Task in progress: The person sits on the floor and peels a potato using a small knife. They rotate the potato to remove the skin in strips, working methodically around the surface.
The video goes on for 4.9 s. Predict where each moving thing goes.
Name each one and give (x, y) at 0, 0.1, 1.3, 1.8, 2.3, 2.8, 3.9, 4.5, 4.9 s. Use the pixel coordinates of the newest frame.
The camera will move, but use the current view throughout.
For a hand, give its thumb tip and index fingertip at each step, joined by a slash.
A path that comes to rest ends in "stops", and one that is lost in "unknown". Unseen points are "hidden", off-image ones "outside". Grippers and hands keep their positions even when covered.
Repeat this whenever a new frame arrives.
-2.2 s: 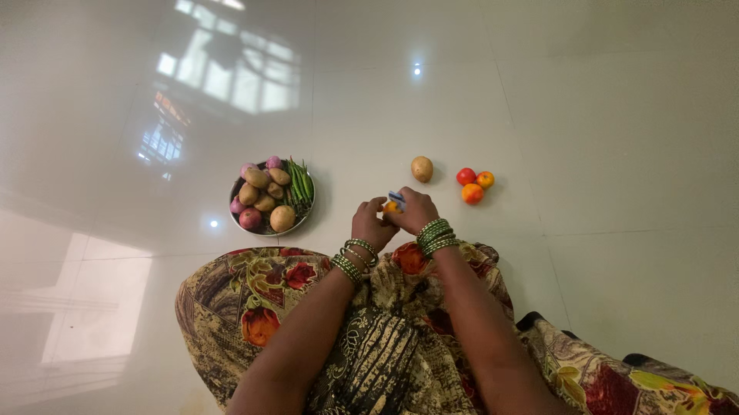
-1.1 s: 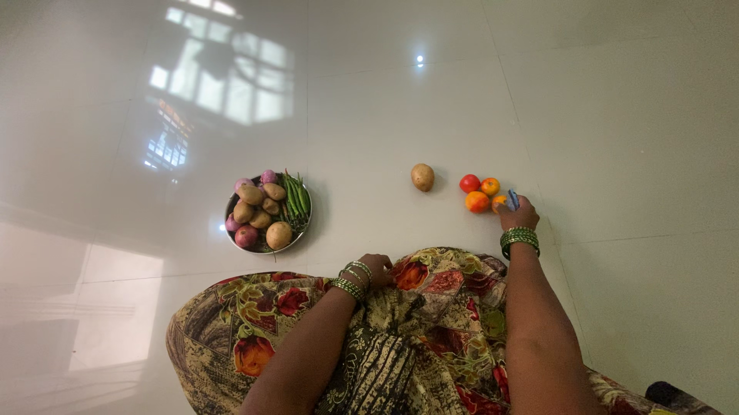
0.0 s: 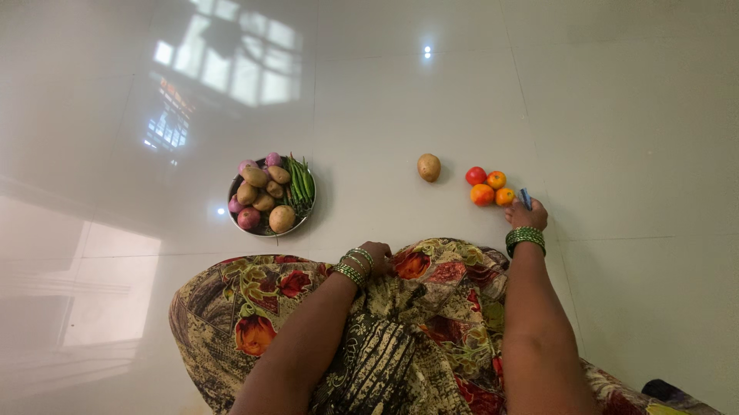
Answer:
small blue cloth: (525, 199) (527, 206) (504, 223) (494, 228) (490, 229) (487, 230) (481, 224) (390, 199) (374, 201)
round light-brown potato: (282, 219) (282, 219) (282, 219) (283, 218) (283, 217) (285, 216) (300, 204) (379, 213) (377, 218)
left hand: (393, 271)/(387, 256) (391, 271)/(386, 256) (382, 265)/(377, 250) (294, 206)/(291, 203) (286, 213)/(271, 211) (291, 219)/(274, 210) (317, 212)/(289, 195) (365, 199)/(378, 210) (364, 201)/(383, 206)
right hand: (518, 200)/(520, 199) (521, 206)/(520, 205) (502, 223)/(502, 221) (492, 227)/(494, 224) (489, 230)/(490, 227) (486, 230)/(488, 226) (479, 230)/(483, 222) (397, 209)/(392, 195) (381, 208)/(377, 196)

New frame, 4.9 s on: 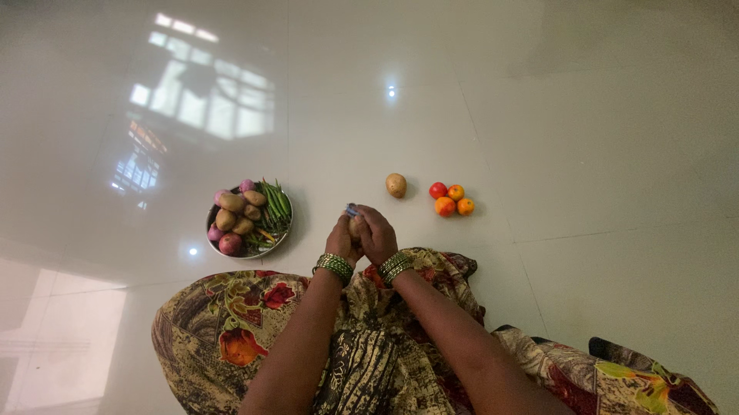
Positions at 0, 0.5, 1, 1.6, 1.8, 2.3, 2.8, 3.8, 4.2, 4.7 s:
small blue cloth: (352, 211) (370, 219) (390, 231) (412, 244) (408, 241) (359, 223) (340, 214) (342, 214) (361, 200) (365, 203)
round light-brown potato: (356, 227) (369, 234) (395, 273) (415, 258) (406, 256) (356, 240) (341, 230) (345, 227) (357, 220) (358, 219)
left hand: (342, 213)/(360, 216) (349, 221)/(363, 238) (377, 304)/(364, 305) (367, 297)/(362, 298) (362, 270)/(362, 272) (346, 229)/(359, 240) (335, 206)/(353, 217) (334, 206)/(353, 212) (345, 209)/(364, 228) (344, 207)/(363, 228)
right hand: (359, 217)/(355, 207) (361, 229)/(367, 222) (382, 265)/(388, 264) (410, 244)/(411, 250) (401, 238)/(404, 241) (365, 217)/(360, 220) (347, 224)/(344, 210) (348, 225)/(343, 206) (376, 207)/(361, 200) (383, 202)/(363, 201)

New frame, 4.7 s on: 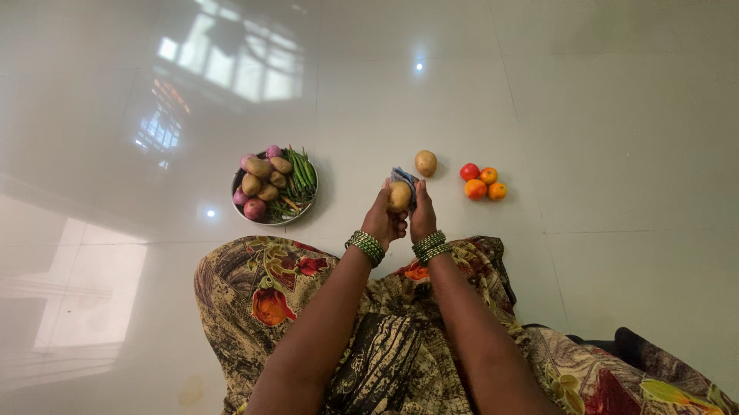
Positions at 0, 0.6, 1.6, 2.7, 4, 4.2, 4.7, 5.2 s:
small blue cloth: (405, 180) (389, 188) (407, 178) (404, 176) (401, 177) (392, 181) (396, 179) (400, 176)
round light-brown potato: (398, 196) (384, 194) (400, 192) (396, 187) (395, 187) (392, 193) stops
left hand: (384, 182)/(401, 206) (369, 181)/(388, 183) (385, 183)/(400, 189) (381, 180)/(390, 181) (383, 182)/(393, 188) (380, 180)/(393, 189) (380, 180)/(403, 196) (381, 181)/(399, 210)
right hand: (426, 180)/(402, 178) (385, 211)/(391, 174) (429, 177)/(401, 172) (395, 190)/(401, 168) (395, 190)/(402, 167) (390, 196)/(394, 171) (397, 196)/(396, 171) (402, 187)/(400, 169)

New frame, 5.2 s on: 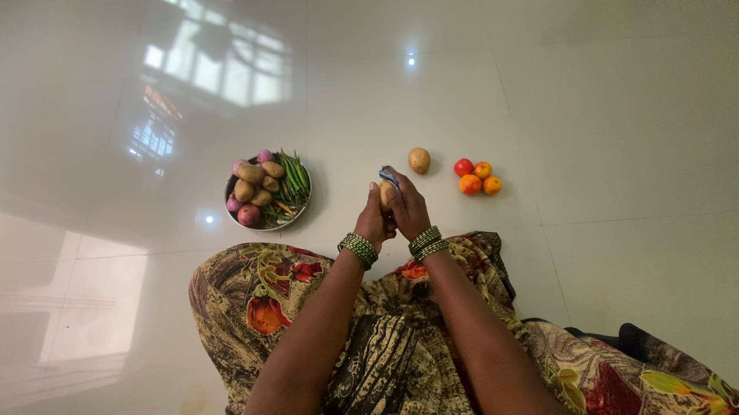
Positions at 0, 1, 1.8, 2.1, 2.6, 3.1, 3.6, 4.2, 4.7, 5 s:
small blue cloth: (389, 178) (387, 181) (382, 181) (382, 181) (395, 176) (392, 180) (398, 183) (396, 189) (410, 186) (410, 190)
left hand: (370, 183)/(390, 211) (369, 184)/(391, 208) (367, 188)/(385, 213) (370, 187)/(386, 215) (375, 187)/(400, 209) (375, 186)/(401, 206) (374, 184)/(400, 203) (378, 186)/(400, 205) (383, 185)/(399, 195) (381, 185)/(398, 196)
right hand: (391, 188)/(388, 170) (390, 194)/(388, 174) (376, 197)/(387, 190) (383, 188)/(383, 180) (401, 184)/(398, 180) (401, 188)/(391, 176) (405, 190)/(400, 181) (405, 190)/(395, 179) (416, 181)/(404, 173) (415, 184)/(406, 174)

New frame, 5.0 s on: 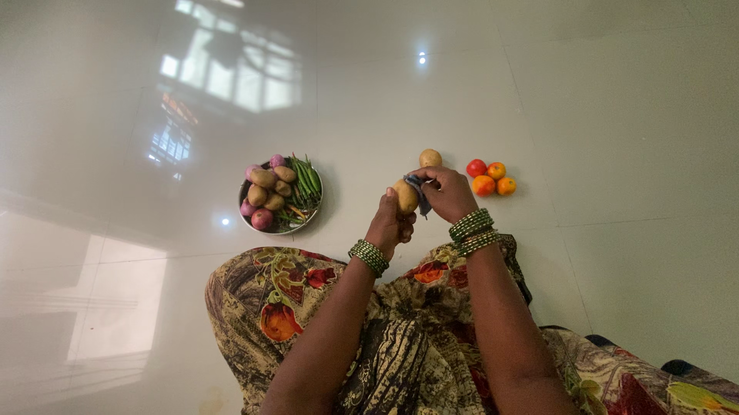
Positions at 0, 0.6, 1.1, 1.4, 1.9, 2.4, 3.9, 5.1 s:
small blue cloth: (418, 191) (404, 198) (421, 193) stops
right hand: (423, 185)/(414, 176) (409, 200)/(403, 193) (421, 185)/(414, 179) (422, 182)/(417, 178) (417, 188)/(413, 179) (410, 199)/(406, 188) (420, 183)/(417, 178) (413, 190)/(409, 183)

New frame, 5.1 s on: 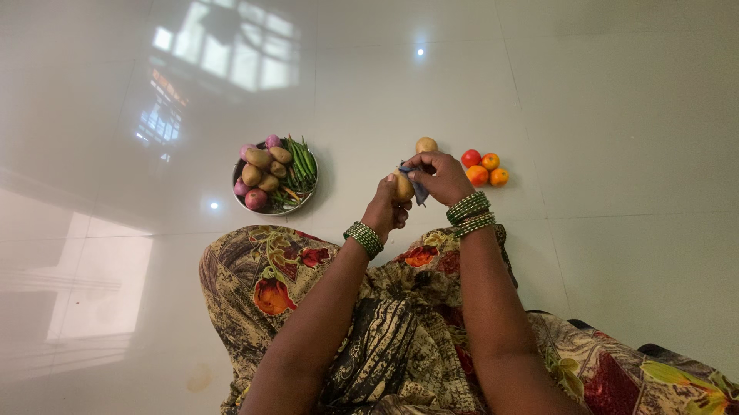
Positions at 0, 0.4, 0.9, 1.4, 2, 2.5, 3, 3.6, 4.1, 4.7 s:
left hand: (390, 175)/(403, 182) (391, 174)/(411, 196) (387, 171)/(402, 197) (389, 172)/(402, 191) (405, 181)/(406, 183) (399, 179)/(399, 183) stops

